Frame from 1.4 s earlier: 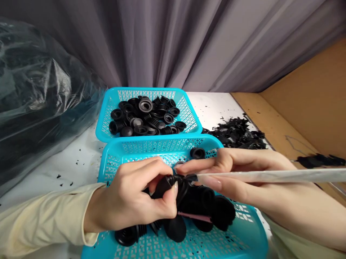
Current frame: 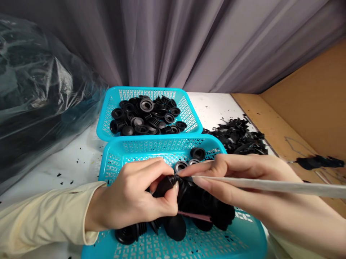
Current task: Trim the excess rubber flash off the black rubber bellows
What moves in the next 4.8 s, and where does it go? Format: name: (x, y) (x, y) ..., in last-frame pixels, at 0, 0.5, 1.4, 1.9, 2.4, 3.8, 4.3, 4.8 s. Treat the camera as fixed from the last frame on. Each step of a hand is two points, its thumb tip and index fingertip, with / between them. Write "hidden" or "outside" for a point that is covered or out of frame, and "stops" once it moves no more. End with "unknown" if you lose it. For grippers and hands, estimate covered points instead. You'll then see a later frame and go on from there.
black rubber bellows: (171, 187) (172, 187) (176, 187) (178, 182) (174, 190) (170, 190) stops
long white-handled trimming knife: (268, 186) (259, 219) (308, 204) (275, 217) (280, 217) (276, 187) (276, 192) (282, 187)
left hand: (168, 179)/(171, 187) (169, 180)/(174, 188) (171, 185)/(176, 179) (175, 187)/(181, 180) (175, 188)/(181, 196) (170, 183)/(173, 194) (170, 181)/(172, 194) (170, 184)/(172, 196)
right hand: (193, 177)/(218, 202) (190, 179)/(188, 195) (224, 156)/(205, 143) (194, 179)/(175, 151) (192, 185)/(172, 159) (198, 183)/(222, 207) (191, 183)/(206, 208) (200, 169)/(206, 189)

